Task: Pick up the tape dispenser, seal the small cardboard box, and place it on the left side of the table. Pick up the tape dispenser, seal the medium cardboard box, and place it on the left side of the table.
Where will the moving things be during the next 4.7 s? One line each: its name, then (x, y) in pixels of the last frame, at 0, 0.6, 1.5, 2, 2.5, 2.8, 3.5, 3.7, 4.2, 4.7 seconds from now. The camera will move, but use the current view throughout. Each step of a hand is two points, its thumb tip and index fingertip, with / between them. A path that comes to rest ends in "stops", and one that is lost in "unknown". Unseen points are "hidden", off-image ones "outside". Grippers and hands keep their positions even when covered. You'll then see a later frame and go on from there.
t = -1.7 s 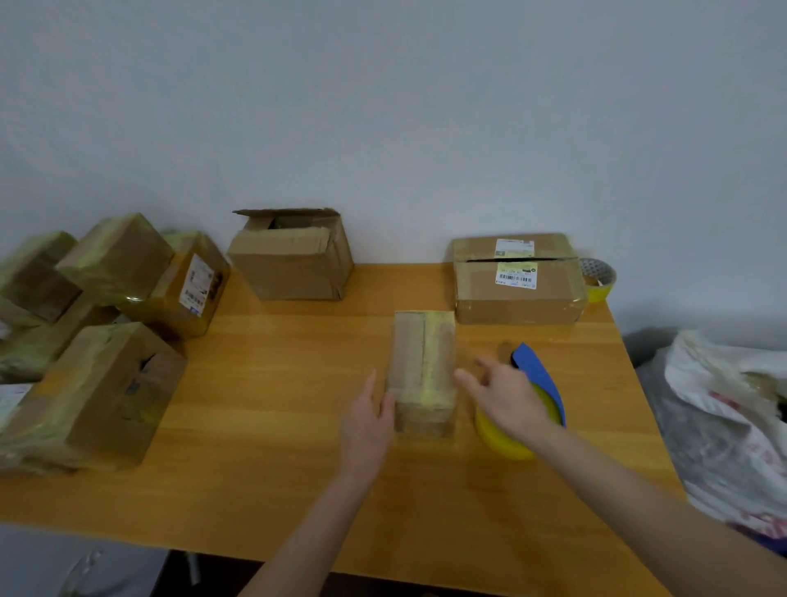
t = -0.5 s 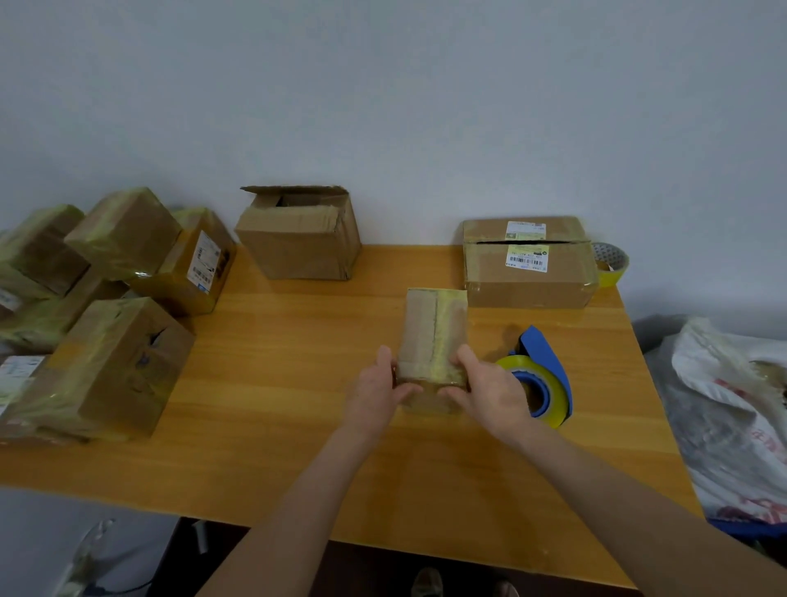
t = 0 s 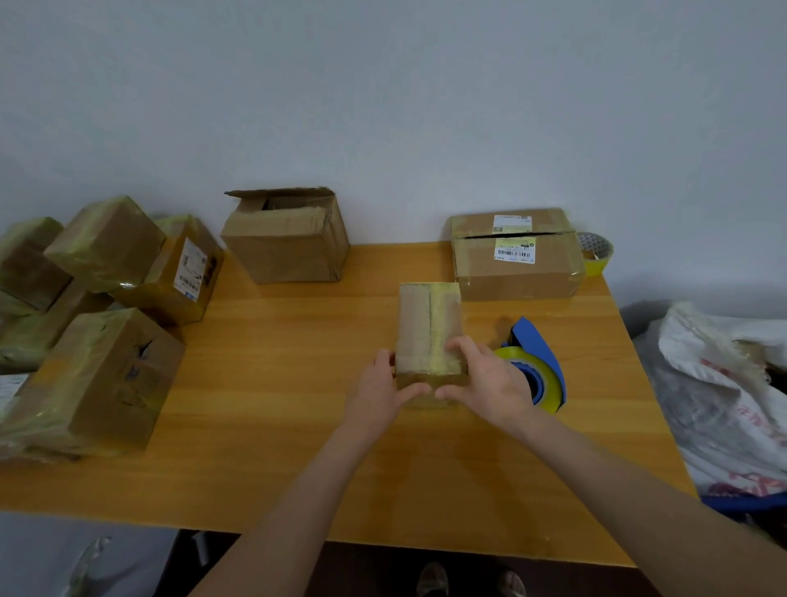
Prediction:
small narrow taped cardboard box: (429, 340) (435, 339) (217, 358) (165, 359) stops
medium creased cardboard box: (288, 236) (288, 236) (288, 236) (288, 236) (288, 236) (292, 239) (394, 353) (428, 359) (444, 371) (444, 366)
left hand: (428, 382)/(396, 361) (402, 321)/(384, 325) (130, 343)/(128, 341) (180, 303)/(181, 292) (234, 222)/(208, 215) (251, 220)/(225, 225) (340, 333)/(319, 326) (376, 346)/(353, 338) (395, 348)/(345, 312) (436, 371)/(427, 331)
right hand: (435, 386)/(450, 346) (432, 334)/(468, 323) (150, 374)/(196, 337) (192, 328)/(224, 310) (294, 230)/(337, 222) (307, 218)/(330, 219) (436, 350)/(455, 346) (478, 366)/(497, 363) (494, 363)/(520, 361) (492, 358)/(493, 326)

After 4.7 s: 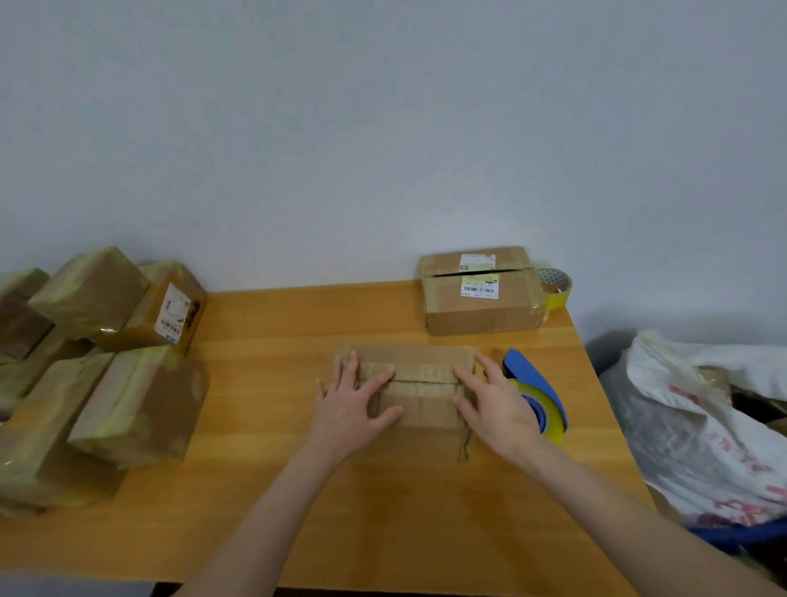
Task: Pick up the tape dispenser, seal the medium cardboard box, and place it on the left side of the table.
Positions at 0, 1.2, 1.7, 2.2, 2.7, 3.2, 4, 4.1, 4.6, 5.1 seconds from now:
medium creased cardboard box: (408, 400) (415, 394) (432, 401) (423, 417) (418, 420) (418, 420) (429, 419) (430, 419) (434, 410) (408, 410)
blue tape dispenser with yellow roll: (534, 398) (530, 400) (567, 375) (449, 358) (447, 357) (452, 359) (448, 363) (446, 364) (484, 361) (455, 363)
left hand: (400, 406)/(392, 367) (398, 432)/(393, 373) (402, 430)/(401, 373) (392, 396)/(387, 368) (379, 354)/(376, 363) (317, 369)/(324, 386) (409, 430)/(384, 364) (406, 429)/(384, 367) (413, 428)/(400, 367) (370, 410)/(378, 362)
right hand: (453, 391)/(454, 360) (533, 397)/(558, 380) (554, 377)/(578, 355) (455, 377)/(434, 333) (451, 375)/(430, 333) (440, 370)/(427, 333) (432, 378)/(424, 329) (430, 379)/(421, 333) (464, 365)/(453, 332) (436, 368)/(431, 327)

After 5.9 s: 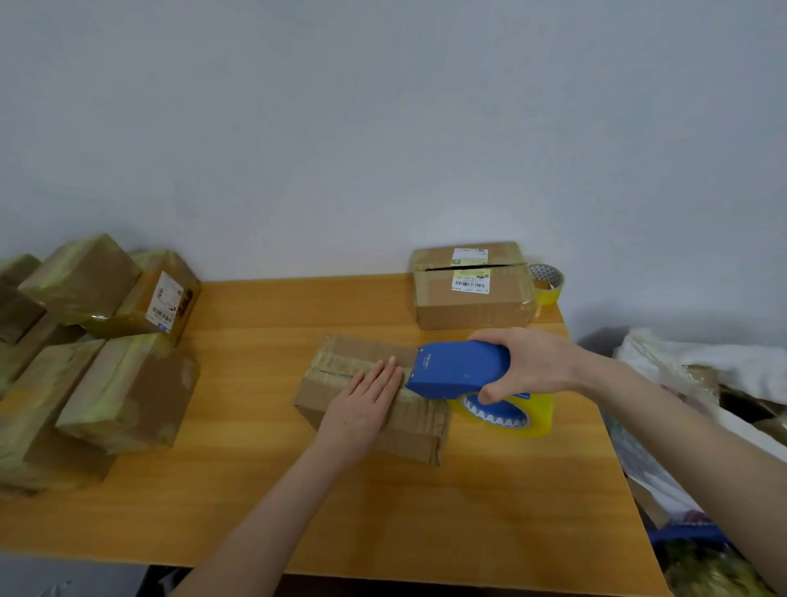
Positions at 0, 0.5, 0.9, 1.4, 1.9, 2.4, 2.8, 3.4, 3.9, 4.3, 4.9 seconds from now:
medium creased cardboard box: (373, 395) (371, 397) (376, 395) (379, 391) (379, 392) (378, 387) (399, 358) (411, 368) (419, 372) (412, 376) (412, 376)
blue tape dispenser with yellow roll: (482, 385) (505, 405) (523, 417) (510, 432) (526, 444) (521, 379) (507, 359) (497, 336) (487, 343) (473, 351) (481, 357)
left hand: (385, 407)/(395, 361) (412, 431)/(409, 363) (413, 418)/(428, 373) (449, 425)/(445, 377) (442, 416)/(444, 376) (452, 396)/(428, 351) (416, 410)/(411, 361) (413, 325)/(411, 314) (396, 360)/(380, 340) (422, 317)/(433, 323) (412, 325)/(429, 341)
right hand: (477, 398)/(461, 356) (516, 426)/(491, 375) (536, 447)/(513, 394) (517, 457)/(502, 414) (511, 445)/(505, 427) (506, 376)/(521, 359) (495, 363)/(514, 343) (518, 356)/(492, 311) (510, 366)/(480, 319) (497, 375)/(465, 324) (500, 382)/(475, 327)

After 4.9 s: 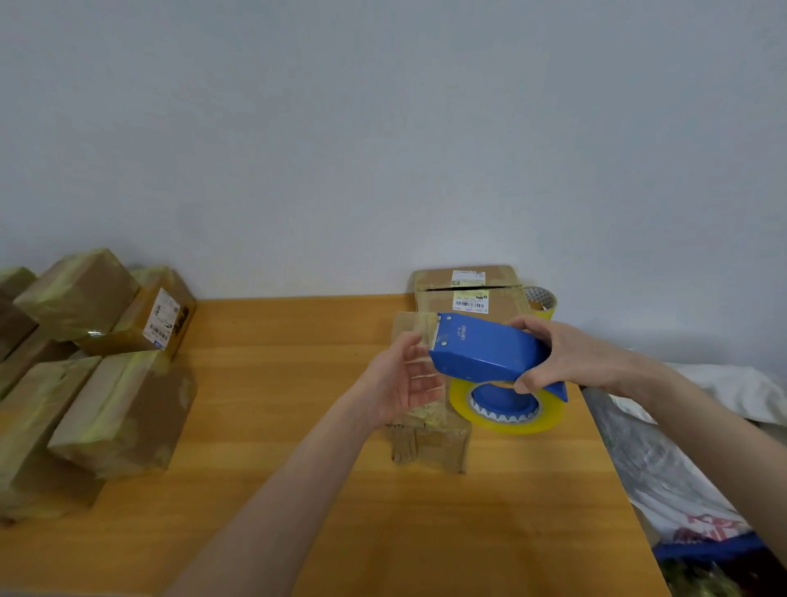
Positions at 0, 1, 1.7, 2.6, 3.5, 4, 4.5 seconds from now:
medium creased cardboard box: (428, 396) (428, 396) (428, 396) (417, 376) (415, 376) (417, 374) (406, 375)
blue tape dispenser with yellow roll: (498, 370) (550, 433) (533, 429) (559, 423) (545, 435) (504, 420) (515, 421)
left hand: (427, 341)/(443, 356) (356, 397)/(361, 409) (362, 418)/(357, 408) (420, 433)/(440, 389) (415, 436)/(441, 393) (440, 424)/(437, 380) (383, 403)/(361, 376)
right hand: (519, 393)/(490, 342) (557, 450)/(537, 399) (543, 460)/(517, 419) (541, 448)/(513, 404) (500, 451)/(495, 431) (492, 407)/(495, 420) (424, 396)/(447, 379)

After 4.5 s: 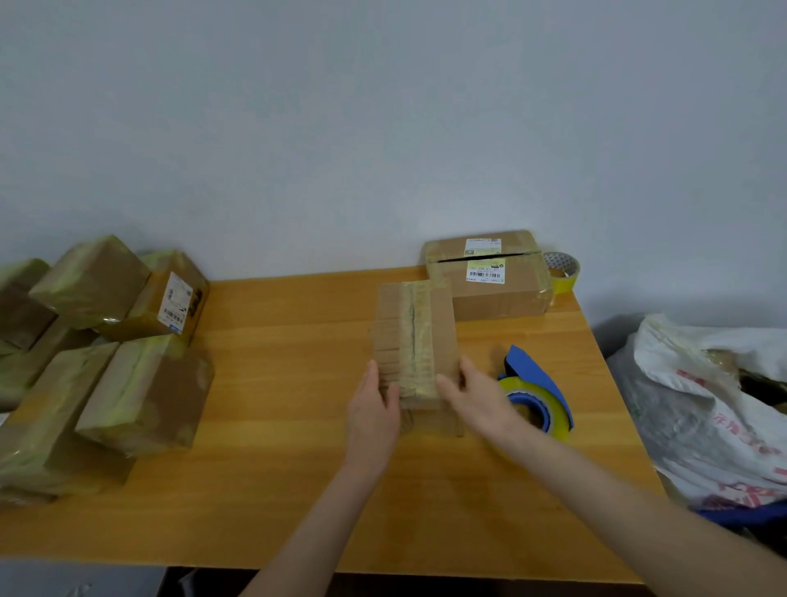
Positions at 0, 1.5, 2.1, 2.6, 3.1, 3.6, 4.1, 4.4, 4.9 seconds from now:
medium creased cardboard box: (416, 353) (419, 349) (420, 348) (406, 354) (396, 368) (422, 366) (421, 362) stops
blue tape dispenser with yellow roll: (535, 396) (535, 396) (535, 396) (535, 396) (535, 396) (535, 396) (525, 401) (527, 399) (534, 412)
left hand: (394, 382)/(370, 355) (405, 388)/(379, 379) (425, 373)/(394, 361) (395, 362)/(360, 330) (341, 359)/(326, 331) (407, 374)/(382, 339) (427, 407)/(435, 358) (425, 402)/(431, 353) (408, 403)/(424, 366)
right hand: (436, 373)/(460, 354) (437, 387)/(454, 360) (435, 369)/(462, 356) (429, 393)/(411, 391) (449, 339)/(472, 301) (442, 369)/(457, 362) (533, 414)/(552, 412) (526, 395)/(544, 368) (526, 423)/(531, 397)

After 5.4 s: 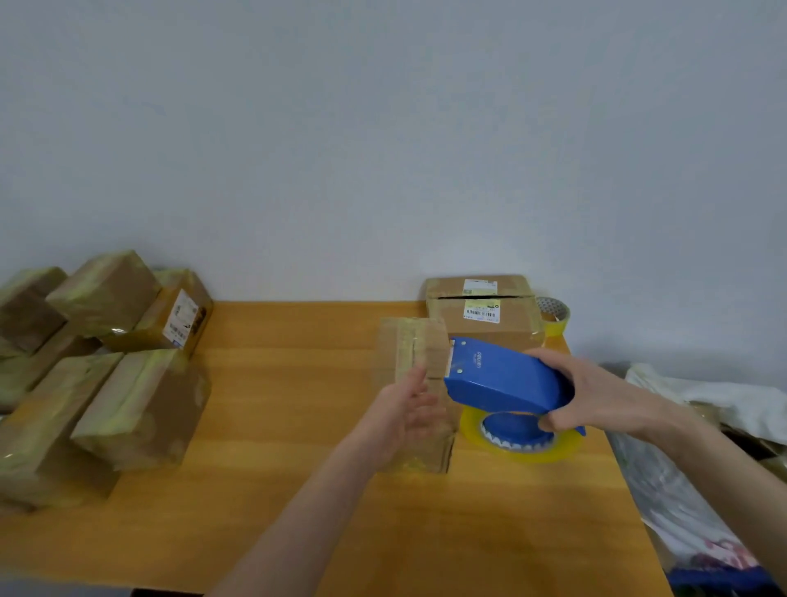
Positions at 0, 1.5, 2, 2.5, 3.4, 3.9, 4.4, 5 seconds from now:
blue tape dispenser with yellow roll: (514, 396) (524, 433) (515, 440) (547, 441) (538, 450) (534, 448) (540, 442) (531, 416)
left hand: (430, 363)/(438, 390) (350, 416)/(352, 432) (361, 410)/(360, 388) (429, 444)/(441, 404) (434, 441)/(442, 401) (434, 439)/(442, 400) (435, 440)/(441, 400) (440, 432)/(440, 391)
right hand: (543, 428)/(506, 376) (543, 464)/(507, 412) (526, 474)/(493, 419) (552, 477)/(515, 421) (507, 456)/(490, 420) (509, 456)/(489, 424) (508, 456)/(489, 421) (507, 411)/(511, 398)

